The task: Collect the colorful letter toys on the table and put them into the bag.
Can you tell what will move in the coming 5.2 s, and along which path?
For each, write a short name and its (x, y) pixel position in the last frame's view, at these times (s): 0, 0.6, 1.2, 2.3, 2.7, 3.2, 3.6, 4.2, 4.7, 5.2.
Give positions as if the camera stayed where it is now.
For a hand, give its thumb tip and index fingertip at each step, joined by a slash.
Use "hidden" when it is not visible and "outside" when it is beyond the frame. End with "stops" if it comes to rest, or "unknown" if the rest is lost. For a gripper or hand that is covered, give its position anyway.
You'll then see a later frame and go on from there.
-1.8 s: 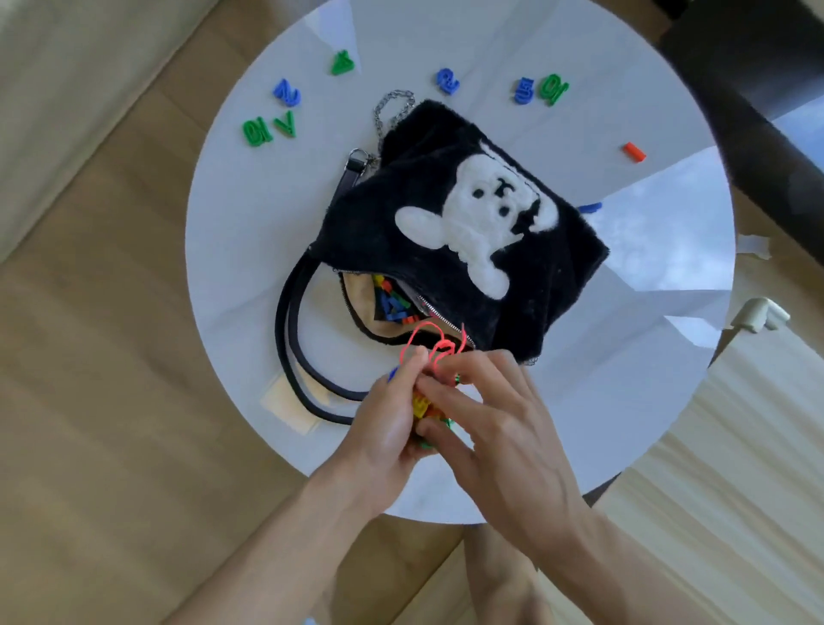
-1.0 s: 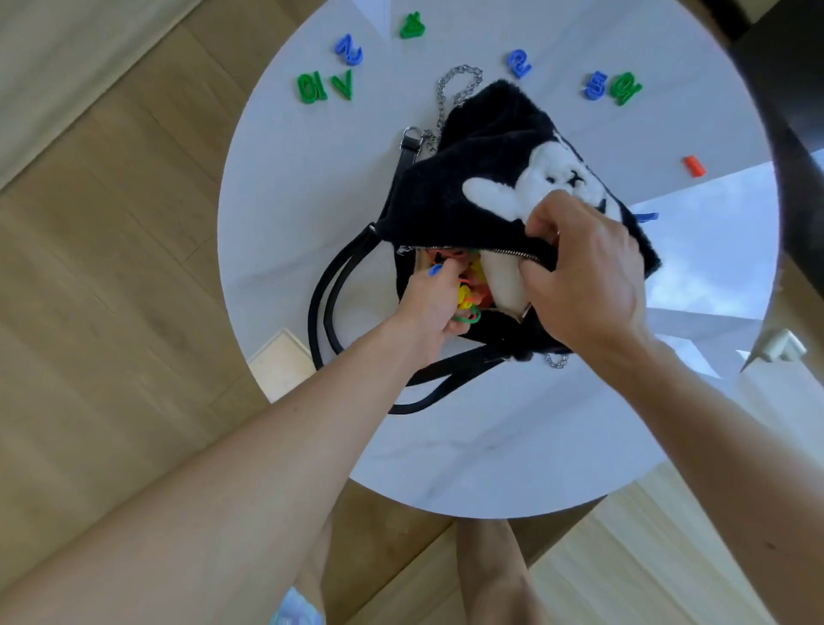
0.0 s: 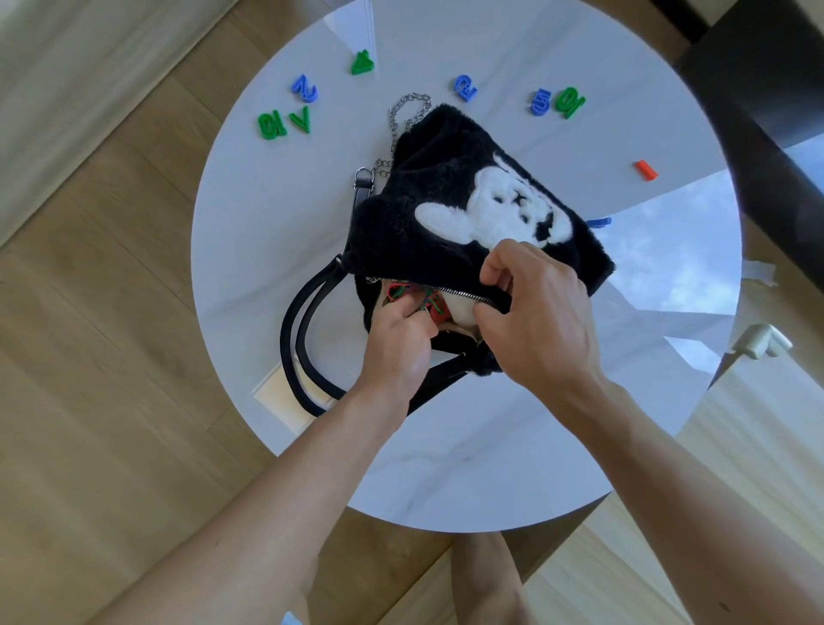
black furry bag with white bear: (474, 232) (469, 233) (466, 256) stops
bunch of toys with red and green strings: (418, 300) (391, 313) stops
green number 10 toy: (272, 125) (272, 125) (277, 126) (311, 57) (368, 57) (411, 61) hidden hidden hidden hidden
green number 7 toy: (300, 120) (300, 120) (300, 120) (360, 64) (369, 48) (412, 57) hidden hidden hidden hidden
blue number 2 toy: (304, 89) (304, 89) (304, 89) (347, 75) (365, 69) (400, 67) hidden hidden hidden hidden
green number 4 toy: (362, 62) (362, 62) (362, 62) (374, 61) (366, 42) (411, 48) hidden hidden hidden hidden
blue number 9 toy: (463, 88) (463, 88) (463, 88) (463, 88) (463, 63) (462, 26) (465, 57) (493, 71) hidden hidden
blue number 5 toy: (541, 102) (541, 102) (541, 102) (541, 102) (541, 102) (541, 102) (541, 102) (553, 89) (556, 95) (574, 125)
green number 10 toy: (569, 102) (569, 102) (569, 102) (569, 102) (569, 102) (569, 102) (569, 97) (569, 89) (577, 75) (594, 106)
left hand: (429, 328)/(457, 288) (331, 304)/(357, 299) (277, 134)/(270, 97) (315, 50)/(325, 53) (361, 22)/(375, 39) (410, 23)/(430, 37) (466, 18)/(478, 37) (492, 37)/(508, 59) (586, 47)/(595, 69) (606, 86)/(611, 103)
right hand: (487, 305)/(490, 284) (453, 321)/(450, 304) (304, 126)/(304, 93) (365, 63)/(366, 59) (371, 14)/outside (458, 34)/(464, 25) (530, 31)/(553, 14) (541, 92)/(557, 77) (597, 62)/(613, 29) (607, 219)/(601, 208)

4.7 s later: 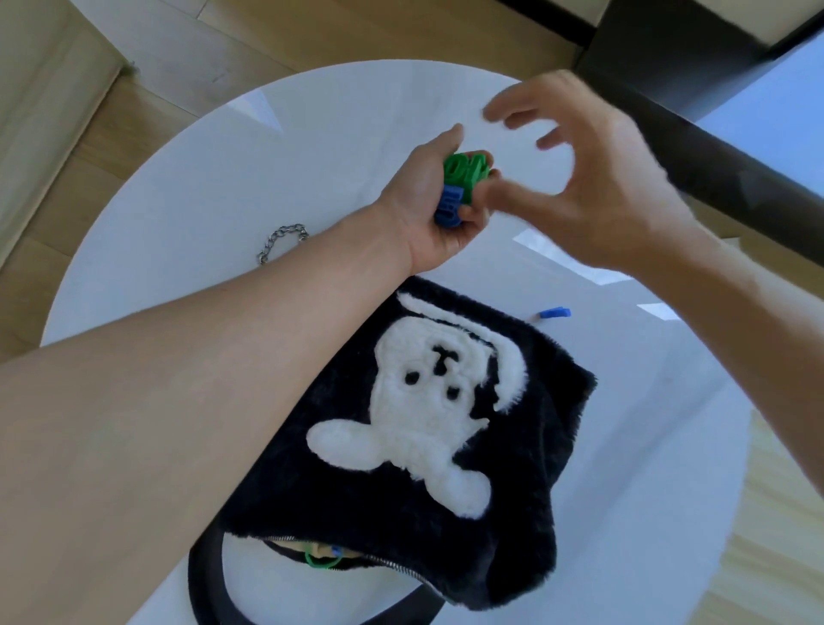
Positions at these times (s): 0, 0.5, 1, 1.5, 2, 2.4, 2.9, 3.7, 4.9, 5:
black furry bag with white bear: (415, 438) (415, 438) (415, 438) (415, 438) (415, 438) (397, 410) (389, 420) (390, 423) (412, 400) (411, 402)
blue number 5 toy: (449, 206) (486, 233) (478, 251) (544, 371) outside outside (368, 570) hidden hidden hidden
green number 10 toy: (467, 173) (503, 201) (500, 218) (567, 331) outside outside (377, 533) hidden hidden hidden
red-orange plastic toy piece: (585, 231) (585, 231) (585, 234) (599, 318) outside outside hidden hidden hidden hidden
curved blue plastic toy piece: (555, 313) (565, 299) (597, 241) (636, 337) outside outside (366, 509) hidden hidden hidden
left hand: (467, 137)/(486, 168) (508, 173)/(521, 199) (506, 184)/(518, 215) (586, 263)/(638, 314) (449, 553)/outside (240, 601)/outside (356, 504)/(382, 506) (316, 576)/(331, 513) (307, 564)/(294, 540) (303, 549)/(294, 540)
right hand: (485, 175)/(491, 122) (562, 306)/(551, 296) (589, 244)/(594, 235) (603, 345)/(599, 312) outside (401, 598)/(398, 519) (429, 535)/(408, 485) (429, 575)/(408, 552) outside/(357, 578) (313, 618)/(362, 566)

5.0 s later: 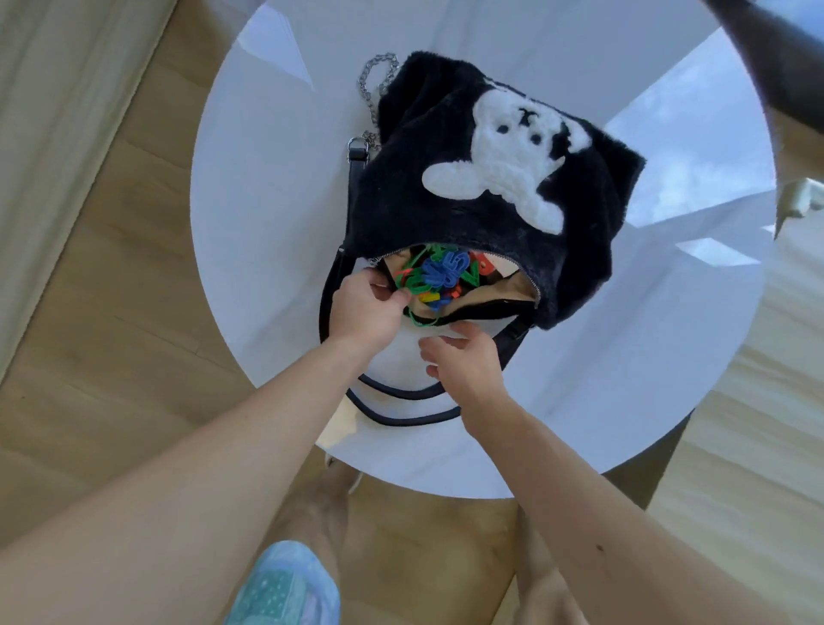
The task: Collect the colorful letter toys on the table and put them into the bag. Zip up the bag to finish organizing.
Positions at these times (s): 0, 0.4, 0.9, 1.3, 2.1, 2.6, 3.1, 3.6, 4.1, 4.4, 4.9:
left hand: (412, 289)/(402, 290) (389, 291)/(375, 312) (395, 293)/(383, 313) (347, 264)/(355, 256) (370, 224)/(336, 234) (370, 255)/(333, 239) (360, 220)/(340, 216) (352, 220)/(335, 187) (487, 293)/(506, 264) (472, 261)/(498, 258) (486, 291)/(495, 260)
right hand: (421, 339)/(449, 328) (416, 294)/(420, 296) (454, 287)/(437, 267) (372, 305)/(359, 289) (355, 252)/(356, 273) (356, 263)/(369, 296) (455, 273)/(446, 319) (510, 313)/(500, 354) (516, 315)/(553, 301) (545, 325)/(551, 337) (567, 329)/(586, 323)

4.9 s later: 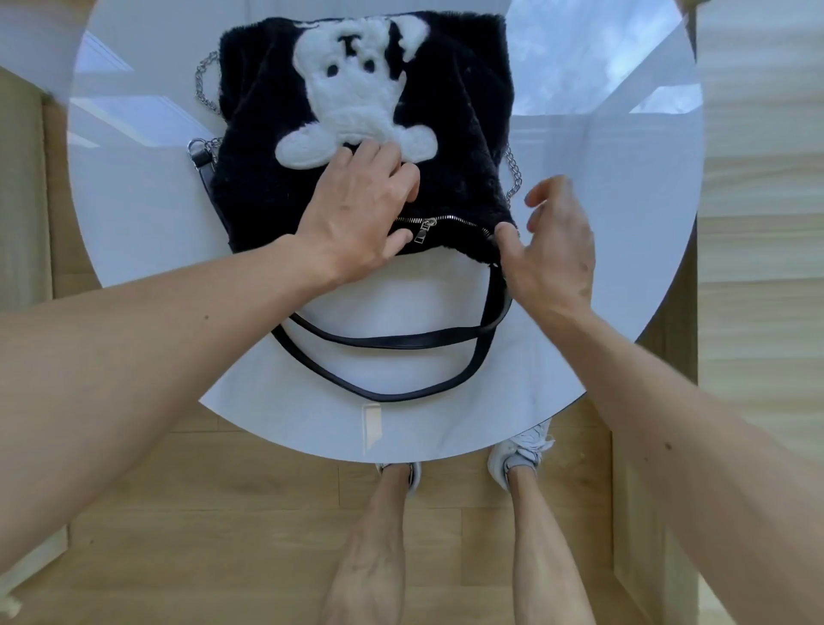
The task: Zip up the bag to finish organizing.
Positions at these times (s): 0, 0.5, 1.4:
right hand: (505, 224)/(522, 208) (415, 216)/(413, 243) (443, 257)/(468, 273)

